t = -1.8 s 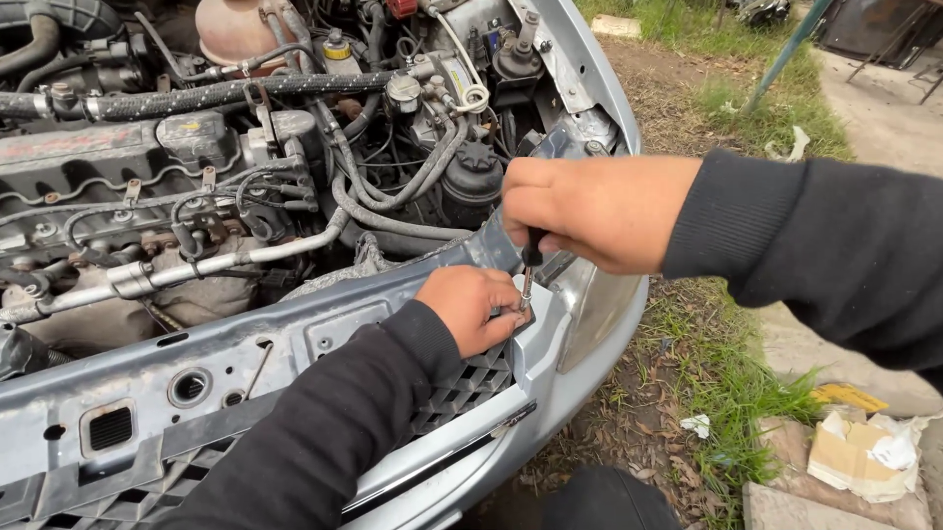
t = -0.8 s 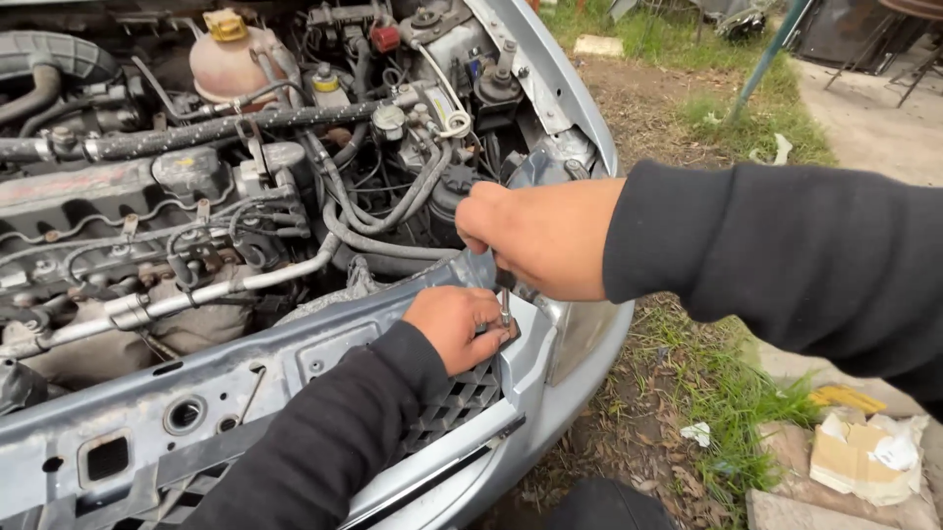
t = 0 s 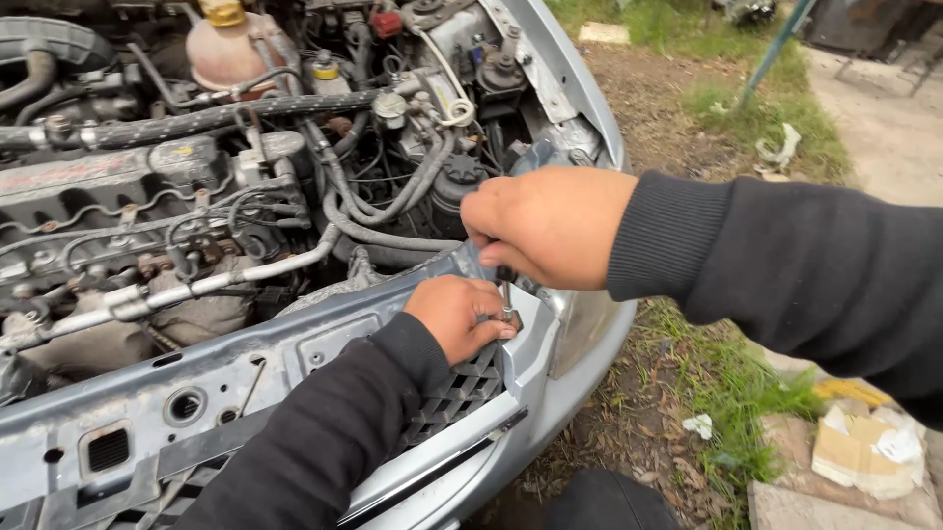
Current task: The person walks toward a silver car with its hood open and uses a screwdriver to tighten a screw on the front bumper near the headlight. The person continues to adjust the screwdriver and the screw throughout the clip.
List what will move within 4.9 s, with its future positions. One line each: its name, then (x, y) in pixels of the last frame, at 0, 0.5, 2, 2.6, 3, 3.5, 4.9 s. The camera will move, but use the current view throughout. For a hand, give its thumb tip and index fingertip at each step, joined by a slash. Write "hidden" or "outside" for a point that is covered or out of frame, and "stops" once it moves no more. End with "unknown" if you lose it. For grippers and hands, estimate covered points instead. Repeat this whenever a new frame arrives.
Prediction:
black-handled screwdriver: (504, 278) (511, 280) (515, 287) (510, 288) (515, 275) (501, 309) (511, 302)
right hand: (485, 266)/(497, 242) (499, 261)/(497, 239) (484, 260)/(501, 229) (495, 261)/(504, 231) (495, 268)/(523, 224) (515, 281)/(509, 271) (531, 277)/(539, 253)

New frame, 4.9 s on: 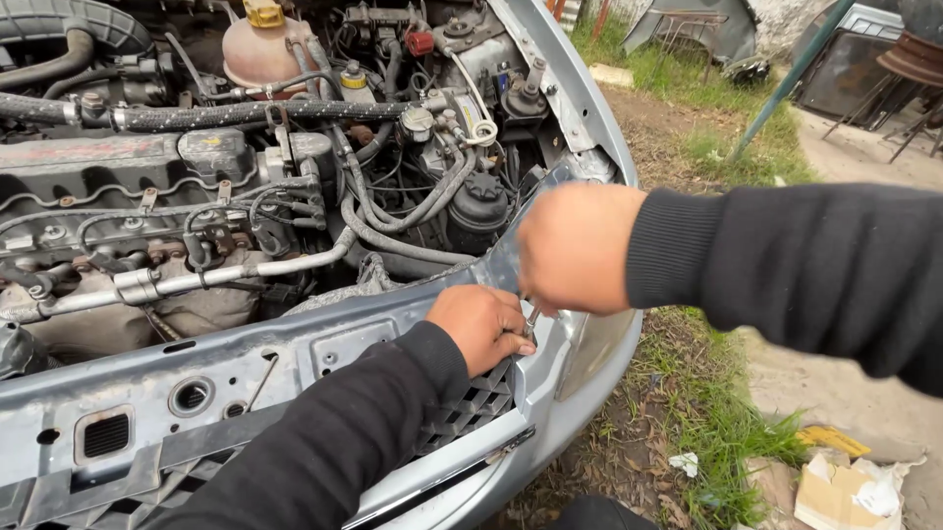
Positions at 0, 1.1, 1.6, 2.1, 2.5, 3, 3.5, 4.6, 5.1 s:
black-handled screwdriver: (533, 314) (528, 314) (543, 287) (551, 290) (539, 314) (533, 309) (530, 279) (542, 313) (539, 310)
right hand: (556, 291)/(565, 268) (559, 294)/(539, 283) (565, 271)/(551, 254) (568, 292)/(578, 261) (558, 317)/(582, 273) (553, 309)/(563, 265) (538, 286)/(523, 248) (565, 301)/(567, 271) (570, 284)/(566, 265)

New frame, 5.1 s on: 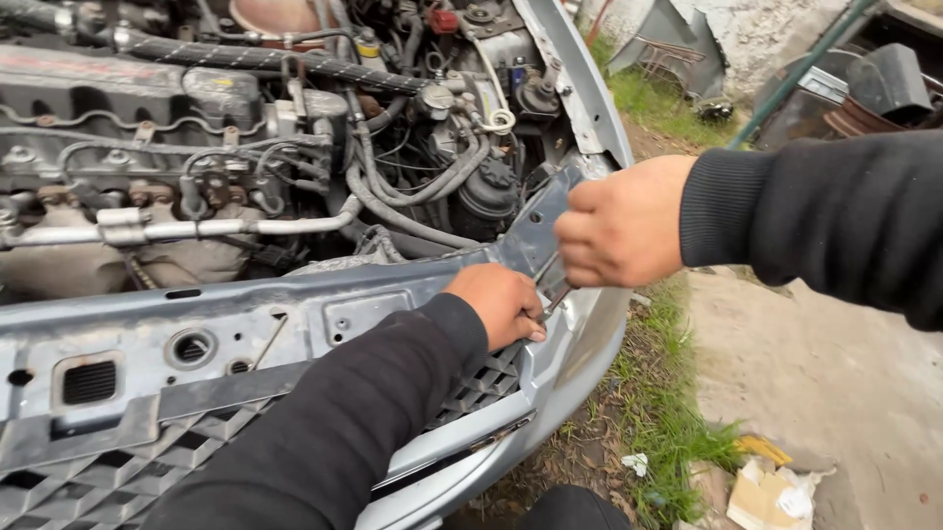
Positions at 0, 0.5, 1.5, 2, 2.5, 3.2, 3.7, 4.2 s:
black-handled screwdriver: (561, 294) (564, 290) (556, 300) (550, 299) (561, 295) (565, 282) (569, 239) (519, 279)
right hand: (595, 272)/(593, 254) (598, 278)/(601, 253) (585, 297)/(592, 268) (578, 271)/(578, 255) (594, 292)/(595, 265) (577, 299)/(585, 257) (553, 248)/(561, 225) (521, 247)/(524, 239)

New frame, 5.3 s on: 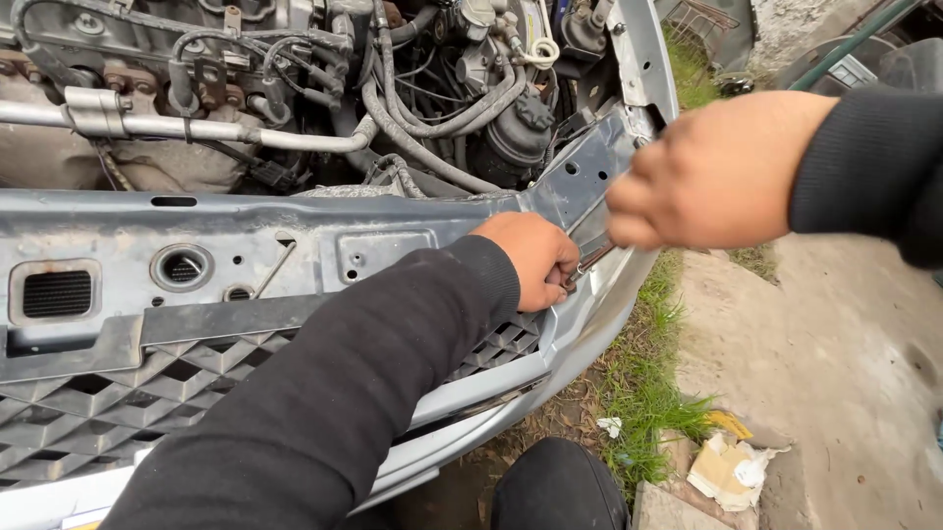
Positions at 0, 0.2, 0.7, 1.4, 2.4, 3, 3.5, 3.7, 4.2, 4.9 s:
black-handled screwdriver: (601, 250) (597, 249) (598, 252) (605, 241) (604, 240) (585, 263) (588, 262) (591, 265) (585, 269) (594, 254)
right hand: (664, 220)/(650, 193) (607, 236)/(656, 198) (606, 255)/(648, 218) (620, 246)/(624, 214) (637, 248)/(641, 212) (620, 246)/(624, 221) (627, 260)/(626, 228) (617, 267)/(672, 228) (598, 275)/(636, 225) (616, 265)/(633, 225)

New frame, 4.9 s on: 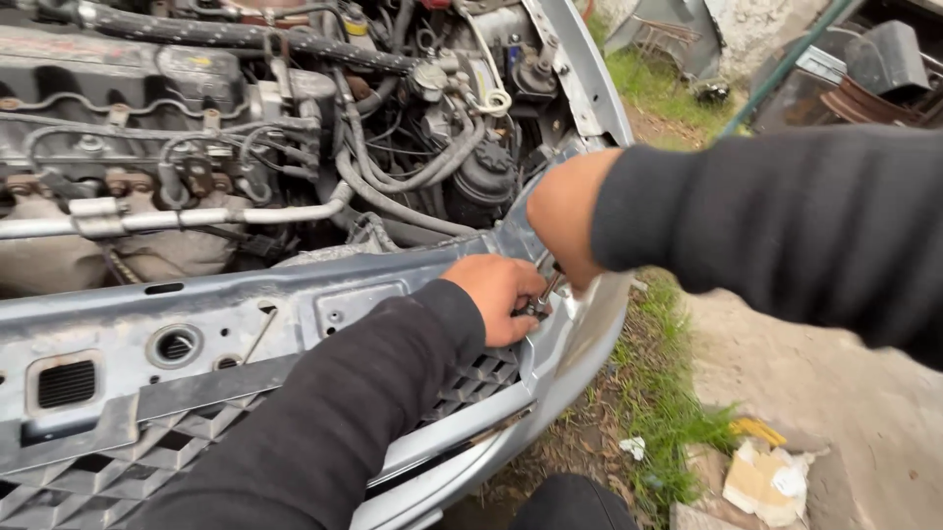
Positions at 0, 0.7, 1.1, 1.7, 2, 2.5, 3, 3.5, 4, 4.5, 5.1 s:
black-handled screwdriver: (557, 275) (549, 282) (553, 277) (562, 243) (556, 252) (547, 264) (548, 257) (548, 283) (546, 284) (565, 233) (580, 231)
left hand: (529, 328)/(531, 307) (530, 327)/(530, 306) (527, 328)/(530, 298) (542, 314)/(518, 309) (543, 304)/(540, 294) (524, 324)/(535, 310) (522, 334)/(542, 306) (524, 337)/(541, 304) (521, 340)/(537, 310) (547, 302)/(530, 304) (544, 301)/(518, 303)
right hand: (578, 283)/(589, 244) (572, 249)/(572, 234) (578, 282)/(593, 251) (583, 184)/(584, 229) (544, 169)/(530, 201) (558, 251)/(553, 219) (564, 271)/(574, 227) (562, 282)/(584, 238) (551, 275)/(572, 243) (558, 178)/(577, 229) (598, 170)/(557, 196)

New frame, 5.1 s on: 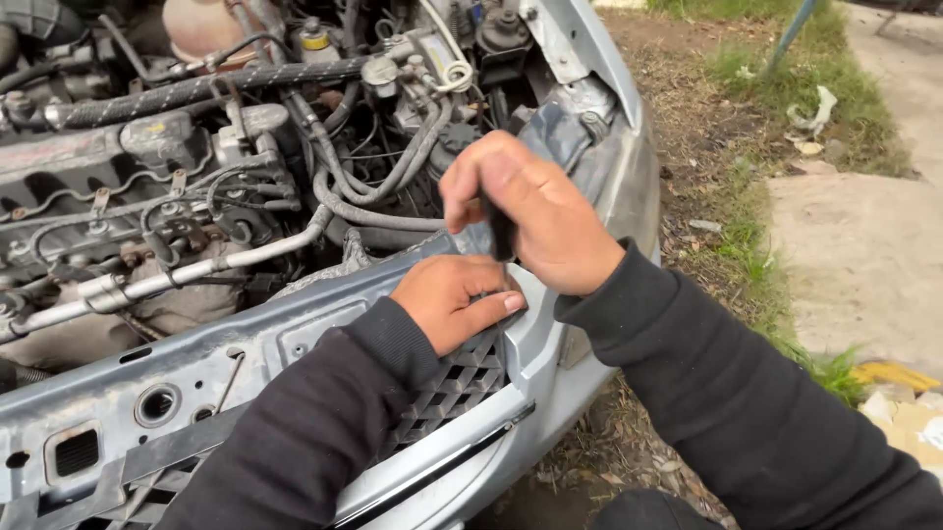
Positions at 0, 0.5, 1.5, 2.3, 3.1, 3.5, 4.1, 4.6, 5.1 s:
black-handled screwdriver: (501, 231) (500, 265) (534, 252) (519, 237) (510, 256) (542, 236) (552, 271) (547, 276) (570, 297)
left hand: (518, 304)/(495, 309) (487, 122)/(482, 120) (571, 114)/(547, 193) (515, 97)/(522, 178) (487, 118)/(491, 184) (507, 135)/(525, 187) (535, 152)/(506, 211) (528, 145)/(484, 211) (550, 200)/(485, 266)
right hand: (494, 158)/(471, 195) (485, 186)/(450, 143) (540, 224)/(527, 198) (526, 204)/(536, 194) (556, 324)/(546, 311) (560, 321)/(557, 314) stops

